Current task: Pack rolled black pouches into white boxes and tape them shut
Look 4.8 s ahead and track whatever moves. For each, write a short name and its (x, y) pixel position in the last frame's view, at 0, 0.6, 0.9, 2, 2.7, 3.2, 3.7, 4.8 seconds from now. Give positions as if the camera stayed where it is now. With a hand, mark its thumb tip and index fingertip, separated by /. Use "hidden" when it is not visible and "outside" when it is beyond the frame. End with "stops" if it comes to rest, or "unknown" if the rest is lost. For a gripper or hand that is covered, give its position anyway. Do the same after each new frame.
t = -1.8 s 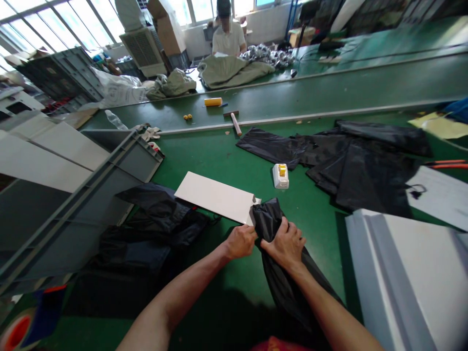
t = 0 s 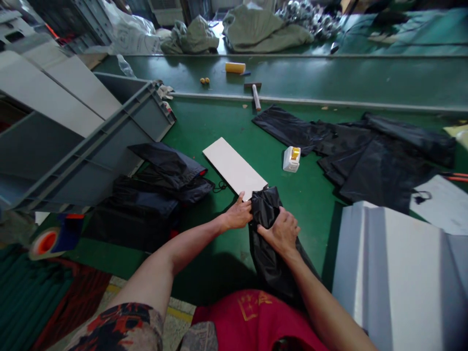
filled black drawstring pouch: (276, 255) (275, 252) (276, 252) (285, 213) (265, 209) (278, 202) (341, 165) (363, 242)
long white cardboard box: (234, 169) (228, 166) (228, 165) (227, 169) (225, 170) (260, 203) (305, 211) (345, 264)
left hand: (248, 218)/(250, 220) (265, 186)/(266, 186) (271, 182)/(265, 183) (219, 143)/(207, 137) (215, 147)/(201, 146) (245, 171)/(229, 169) (246, 212)/(257, 222) (354, 249)/(388, 258)
right hand: (263, 222)/(282, 208) (259, 222)/(280, 206) (257, 224)/(276, 204) (253, 209)/(245, 195) (299, 212)/(311, 214) unknown

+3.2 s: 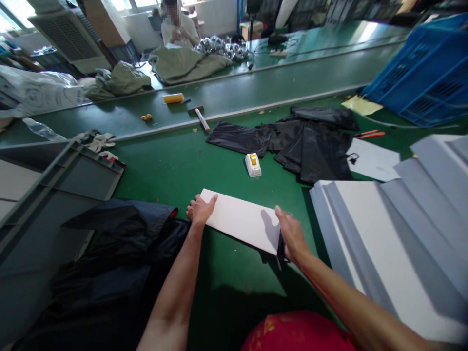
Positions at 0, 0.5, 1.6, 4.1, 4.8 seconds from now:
filled black drawstring pouch: (251, 221) (263, 210) (324, 260) hidden (265, 253)
long white cardboard box: (241, 220) (267, 224) (295, 269) hidden (251, 256)
left hand: (216, 195)/(200, 198) (229, 240)/(245, 245) (313, 291)/(341, 299) unknown

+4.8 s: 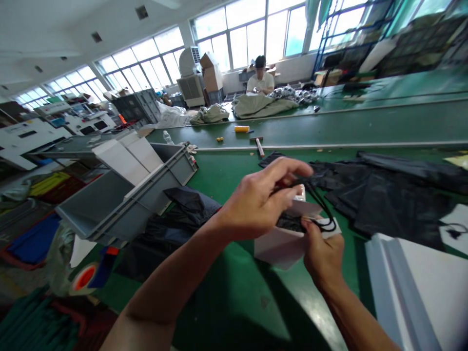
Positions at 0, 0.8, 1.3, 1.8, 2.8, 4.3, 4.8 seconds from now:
filled black drawstring pouch: (291, 223) (281, 222) (282, 220) (280, 219) stops
left hand: (302, 193)/(323, 180) (261, 212)/(259, 208) (260, 209)/(258, 211) (258, 204)/(261, 205) (259, 208)/(259, 204) (259, 206)/(259, 208) (258, 205)/(260, 204)

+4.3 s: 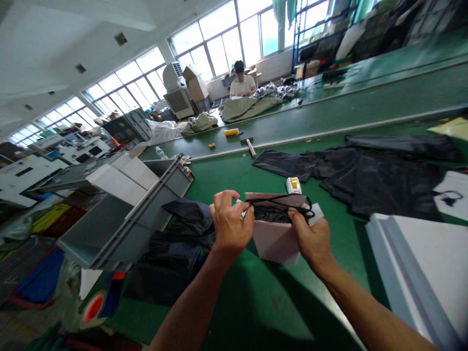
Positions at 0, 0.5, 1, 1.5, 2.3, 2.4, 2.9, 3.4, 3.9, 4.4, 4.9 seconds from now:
filled black drawstring pouch: (271, 213) (272, 213) (273, 214) (273, 207) (279, 207) (284, 206) (274, 212) (280, 208) (272, 207) (267, 204) (270, 202)
long white cardboard box: (276, 239) (277, 240) (277, 238) (278, 235) (282, 235) (285, 237) (279, 235) (278, 234) (274, 234) (271, 230) (271, 228)
left hand: (249, 207)/(250, 209) (249, 206)/(251, 205) (250, 208)/(249, 211) (254, 205)/(250, 202) (278, 217)/(282, 222) (285, 209)/(290, 210) (257, 204)/(256, 211) (256, 203)/(257, 208) (258, 202)/(259, 204) (247, 196)/(247, 184) (256, 208)/(245, 190)
right hand: (291, 211)/(289, 214) (291, 211)/(288, 214) (291, 210)/(289, 215) (290, 203)/(288, 210) (290, 203)/(289, 211) (290, 204)/(289, 210) (286, 203)/(284, 208) (304, 199)/(286, 204) (289, 201)/(284, 196) (290, 198)/(286, 195) (286, 194)/(282, 189)

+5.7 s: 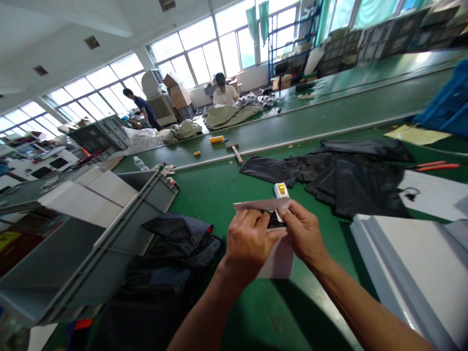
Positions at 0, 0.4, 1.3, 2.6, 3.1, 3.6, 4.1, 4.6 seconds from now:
filled black drawstring pouch: (272, 219) (271, 223) (262, 222) hidden hidden hidden hidden hidden
long white cardboard box: (276, 253) (274, 253) (268, 251) (268, 249) (267, 241) (251, 217) (253, 206) (254, 205)
left hand: (283, 227)/(273, 221) (265, 216)/(268, 219) (239, 216)/(235, 206) (243, 224)/(248, 221) (264, 226)/(250, 217) (240, 210)/(236, 211) (241, 205)/(238, 206) (242, 204)/(238, 206)
right hand: (280, 210)/(277, 215) (281, 211)/(276, 210) (280, 211)/(274, 209) (280, 221)/(276, 212) (272, 223)/(275, 219) (253, 201)/(256, 203) (299, 177)/(287, 179) (285, 188)/(286, 192)

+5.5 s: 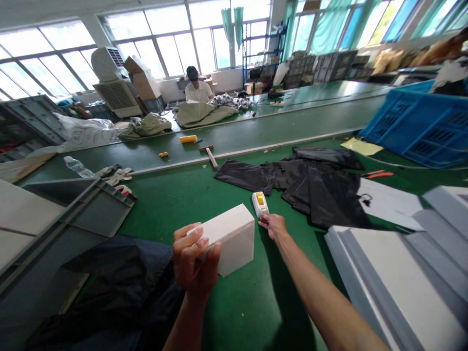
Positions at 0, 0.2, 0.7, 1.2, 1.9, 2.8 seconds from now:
long white cardboard box: (230, 241) (230, 241) (228, 244) (227, 256) (225, 258) (233, 260)
small piece of clear tape: hidden hidden (267, 211) (240, 247) (226, 239) (231, 237)
left hand: (217, 242)/(208, 247) (217, 242)/(208, 246) (217, 242)/(209, 249) (222, 247)/(220, 246) (223, 249)/(224, 254) (225, 252)/(233, 226)
right hand: (263, 210)/(262, 212) (263, 213)/(262, 216) (266, 215)/(270, 227) (236, 246)/(245, 262) (224, 239)/(239, 257) (233, 240)/(250, 255)

